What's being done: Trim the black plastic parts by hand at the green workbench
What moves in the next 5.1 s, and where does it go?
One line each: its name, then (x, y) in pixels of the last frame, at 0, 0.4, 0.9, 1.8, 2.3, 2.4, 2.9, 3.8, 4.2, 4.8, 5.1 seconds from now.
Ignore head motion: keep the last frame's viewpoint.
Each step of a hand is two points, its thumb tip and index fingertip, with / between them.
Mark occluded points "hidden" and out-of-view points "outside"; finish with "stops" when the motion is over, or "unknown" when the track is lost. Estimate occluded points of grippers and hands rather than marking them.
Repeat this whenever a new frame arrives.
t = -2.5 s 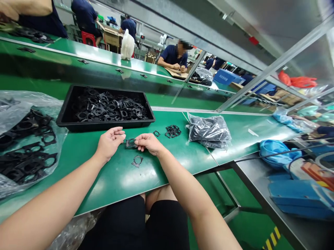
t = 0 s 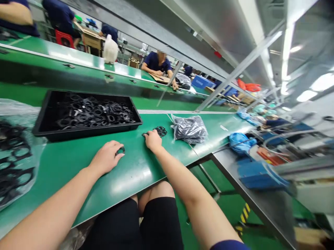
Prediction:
black plastic frame part: (121, 150) (117, 150) (117, 148) (116, 143) (116, 142) (117, 142) (119, 145) stops
small black plastic ring: (144, 135) (131, 133) (118, 142) stops
right hand: (145, 134)/(146, 135) (131, 134)/(133, 135) (119, 140)/(121, 140) (121, 140)/(122, 138) (122, 142)/(122, 139) (122, 142)/(121, 138) (122, 144)/(122, 138) (123, 142)/(122, 137) (122, 143)/(121, 138) (120, 143)/(119, 139) (119, 144)/(119, 140)

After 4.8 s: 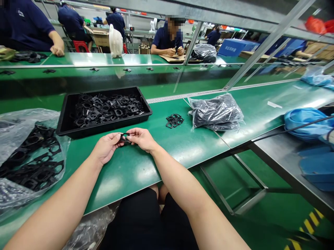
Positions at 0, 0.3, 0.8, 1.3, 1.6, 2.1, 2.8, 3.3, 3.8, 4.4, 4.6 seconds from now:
left hand: (122, 135)/(123, 135) (123, 135)/(123, 132) (122, 135)/(120, 131) (122, 135)/(122, 133) (121, 133)/(122, 134) (123, 135)/(123, 132) (124, 135)/(128, 136) (128, 138)/(130, 138) (123, 135)/(128, 132) stops

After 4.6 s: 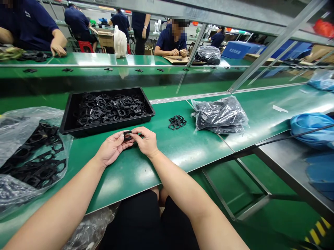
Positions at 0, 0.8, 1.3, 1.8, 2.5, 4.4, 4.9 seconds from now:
black plastic frame part: (128, 136) (128, 136) (130, 139) (128, 135) (128, 136) (124, 142) (125, 141)
right hand: (131, 133)/(131, 134) (131, 134)/(131, 134) (131, 132)/(129, 131) (131, 134)/(131, 133) (130, 136)/(130, 135) (123, 137)/(126, 138) (126, 139)/(127, 139)

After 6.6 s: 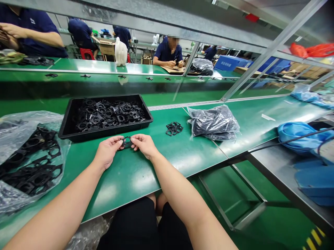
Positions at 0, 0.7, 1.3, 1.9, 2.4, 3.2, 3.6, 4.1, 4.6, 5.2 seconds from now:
black plastic frame part: (127, 143) (126, 144) (143, 122) hidden hidden hidden hidden hidden hidden hidden
small black plastic ring: hidden hidden hidden (163, 133) (161, 136) (161, 136) (162, 136) (161, 136) (127, 139) (124, 138)
black plastic frame part: hidden hidden hidden hidden hidden (53, 152) (49, 144) (123, 142) (123, 140) (121, 139)
left hand: (126, 141)/(124, 137) (126, 143)/(122, 139) (118, 138)/(116, 135) (119, 140)/(118, 137) (82, 153)/(82, 147) (61, 154)/(59, 151) (53, 145)/(53, 142) (130, 149)/(125, 138) (128, 145)/(125, 137) (125, 142)/(121, 134)
right hand: (129, 138)/(130, 139) (128, 143)/(130, 142) (145, 121)/(146, 119) (163, 134)/(163, 130) (162, 135)/(161, 131) (164, 135)/(161, 133) (165, 136)/(162, 133) (163, 137)/(160, 135) (127, 137)/(129, 136) (126, 136)/(126, 134)

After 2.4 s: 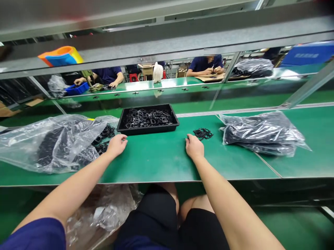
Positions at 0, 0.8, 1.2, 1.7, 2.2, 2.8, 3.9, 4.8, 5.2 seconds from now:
small black plastic ring: (186, 140) (187, 139) (188, 139) (187, 139) (157, 137) stops
black plastic frame part: hidden (114, 139) (113, 134) (154, 138) stops
left hand: (128, 142)/(128, 138) (117, 141)/(116, 140) (115, 134)/(115, 133) (158, 143)/(155, 136) (157, 141)/(155, 135) (155, 139)/(153, 133) (156, 139)/(155, 135) (153, 135)/(154, 136) (153, 135)/(152, 134)
right hand: (187, 139)/(187, 135) (189, 139)/(187, 137) (190, 139)/(188, 137) (188, 140)/(186, 138) (157, 136)/(159, 136) (156, 134)/(156, 134) stops

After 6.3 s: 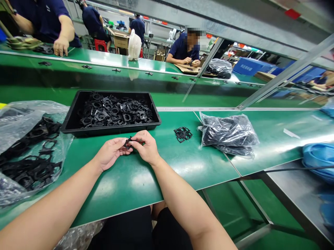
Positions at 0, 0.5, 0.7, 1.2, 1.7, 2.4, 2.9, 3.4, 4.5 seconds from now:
left hand: (127, 140)/(131, 141) (130, 146)/(133, 145) (130, 146)/(133, 142) (127, 143)/(130, 137) (127, 143)/(130, 137) (127, 143)/(130, 137) (127, 143)/(131, 138) (127, 142)/(133, 140) (132, 146)/(133, 143)

